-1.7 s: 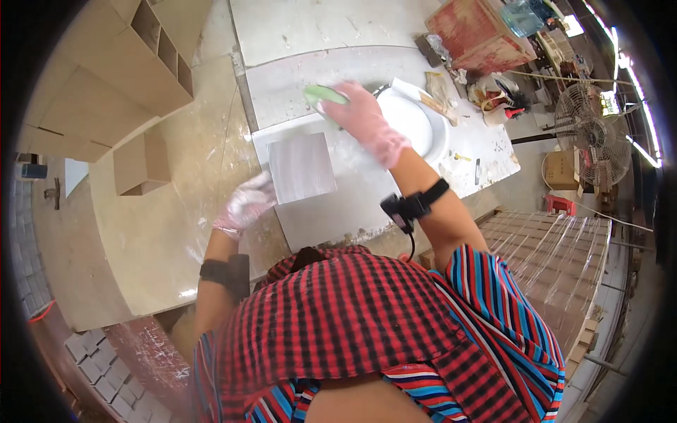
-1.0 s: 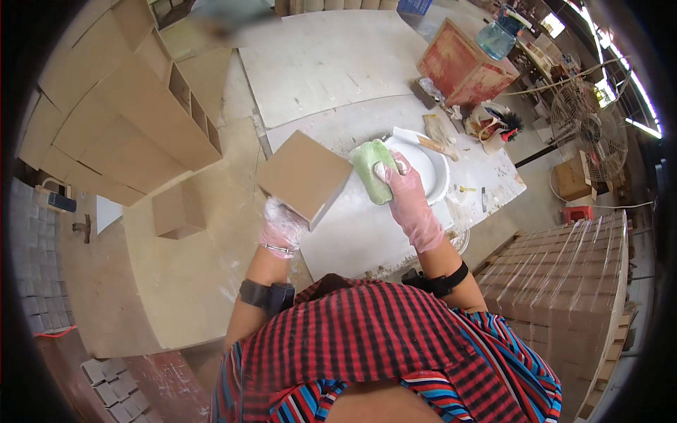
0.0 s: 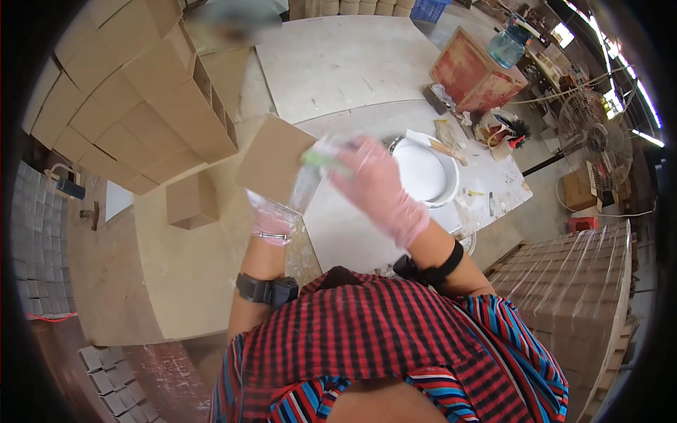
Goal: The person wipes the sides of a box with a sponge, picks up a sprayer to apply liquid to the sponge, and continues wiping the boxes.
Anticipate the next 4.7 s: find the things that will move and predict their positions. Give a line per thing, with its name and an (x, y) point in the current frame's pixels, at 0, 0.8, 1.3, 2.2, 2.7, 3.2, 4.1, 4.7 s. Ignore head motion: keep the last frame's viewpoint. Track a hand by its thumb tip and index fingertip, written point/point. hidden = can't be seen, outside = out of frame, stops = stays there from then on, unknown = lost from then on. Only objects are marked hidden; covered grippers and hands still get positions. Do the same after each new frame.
partly white-coated brown box: (280, 165) (303, 181) (293, 178) (293, 179) (303, 203) stops
green sponge: (326, 161) (303, 136) (284, 218) (292, 207) (290, 183) (316, 152) (317, 163) (266, 251)
left hand: (316, 165)/(305, 140) (273, 159)/(295, 144) (284, 170)/(300, 165) (264, 172)/(292, 160) (273, 187)/(296, 177) (272, 178)/(299, 161) (274, 190)/(296, 177) unknown
right hand: (333, 176)/(321, 157) (312, 152)/(300, 133) (292, 218)/(278, 204) (318, 217)/(295, 208) (300, 186)/(282, 171) (327, 172)/(308, 158) (321, 174)/(315, 154) (284, 237)/(253, 231)

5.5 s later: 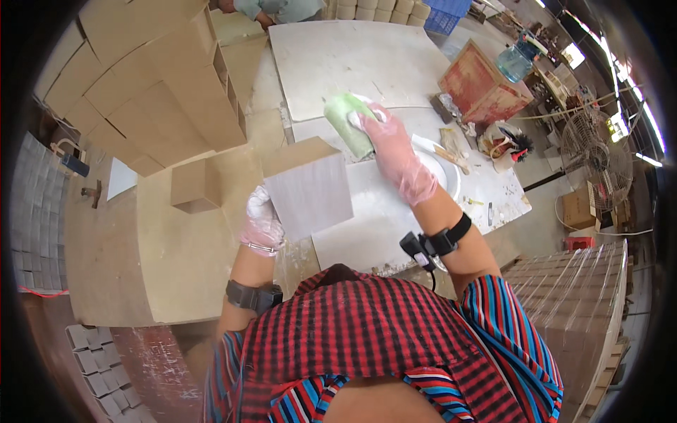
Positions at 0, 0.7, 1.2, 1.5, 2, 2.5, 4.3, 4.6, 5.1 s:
partly white-coated brown box: (307, 188) (292, 167) (281, 154) (282, 159) (285, 166) (290, 172) (321, 179) (327, 192) (330, 201)
green sponge: (350, 124) (343, 157) (296, 184) (321, 156) (347, 156) (420, 175) (369, 161) (349, 133) (316, 150)
left hand: (269, 179)/(291, 166) (256, 152)/(291, 139) (247, 152)/(273, 135) (249, 160)/(273, 144) (254, 157)/(276, 144) (258, 168)/(278, 157) (282, 156)/(309, 149) (296, 165)/(325, 162) (295, 172)/(319, 170)
right hand: (353, 119)/(348, 108) (337, 172)/(329, 149) (323, 187)/(307, 169) (325, 168)/(316, 145) (351, 166)/(350, 143) (422, 181)/(424, 172) (364, 183)/(352, 158) (349, 148)/(339, 129) (320, 170)/(301, 152)

